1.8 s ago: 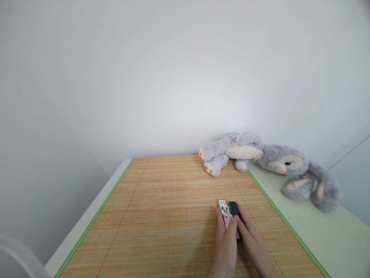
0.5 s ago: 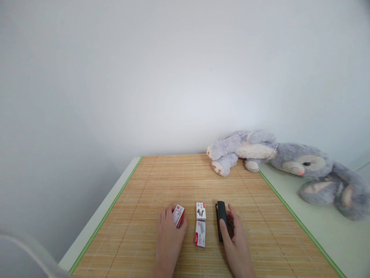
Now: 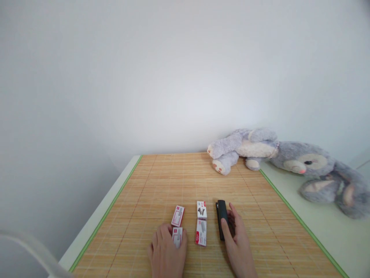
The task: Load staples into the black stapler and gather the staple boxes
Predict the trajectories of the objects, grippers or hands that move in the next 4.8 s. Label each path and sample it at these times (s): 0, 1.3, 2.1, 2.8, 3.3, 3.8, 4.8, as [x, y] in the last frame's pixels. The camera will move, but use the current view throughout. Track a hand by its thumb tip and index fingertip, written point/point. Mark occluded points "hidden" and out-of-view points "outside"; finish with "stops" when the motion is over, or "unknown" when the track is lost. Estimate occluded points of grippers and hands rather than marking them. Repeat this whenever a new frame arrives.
black stapler: [223, 219] [209, 225] [215, 223] stops
red and gray staple box: [201, 232] [209, 257] [210, 257] [210, 257] [210, 256] [212, 252] [203, 254]
red-bordered white staple box: [177, 236] [165, 225] stops
left hand: [178, 233]/[174, 232] [211, 263]/[203, 233] [207, 262]/[199, 229] [205, 262]/[198, 233] [202, 270]/[200, 247] [188, 266]/[191, 246] [191, 269]/[192, 239]
right hand: [224, 220]/[230, 206] [219, 232]/[209, 223] [244, 220]/[240, 213] [210, 238]/[207, 228] [222, 256]/[221, 261] [227, 264]/[218, 244] [196, 226]/[195, 227]

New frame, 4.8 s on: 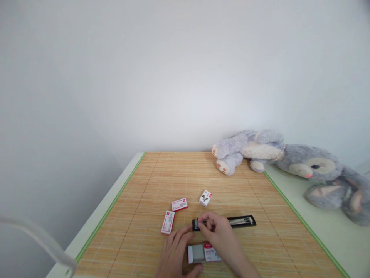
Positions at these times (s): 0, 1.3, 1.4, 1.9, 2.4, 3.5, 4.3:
red and gray staple box: [206, 253] [209, 249] [209, 250] [207, 250] [207, 250] [182, 230] [169, 225]
left hand: [193, 267]/[195, 237] [192, 262]/[193, 245] [194, 263]/[195, 244] [205, 268]/[202, 232] [209, 266]/[203, 227] [183, 232]/[180, 229] [167, 228]/[177, 202]
right hand: [200, 225]/[199, 226] [222, 259]/[215, 244] [224, 260]/[217, 249] [225, 248]/[217, 222] [243, 225]/[241, 217] [217, 221]/[216, 214] [219, 223]/[217, 214]

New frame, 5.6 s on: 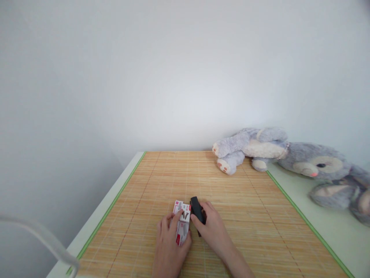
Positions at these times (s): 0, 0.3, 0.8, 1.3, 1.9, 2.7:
black stapler: [198, 212] [187, 223] [177, 225] [170, 229] [159, 228] [157, 229]
red and gray staple box: [182, 232] [174, 229] [169, 233] [162, 236] [151, 235] [148, 236]
small white printed box: [186, 213] [178, 211] [169, 213] [163, 215] [153, 214] [152, 214]
red-bordered white staple box: [177, 207] [169, 206] [162, 207] [158, 209] [148, 208] [146, 208]
left hand: [184, 231]/[182, 211] [177, 225]/[174, 210] [163, 223]/[165, 211] [158, 226]/[161, 213] [147, 225]/[150, 212] [146, 225]/[148, 213]
right hand: [195, 215]/[192, 207] [187, 231]/[182, 217] [181, 253]/[177, 215] [174, 257]/[172, 220] [164, 257]/[164, 221] [162, 258]/[160, 224]

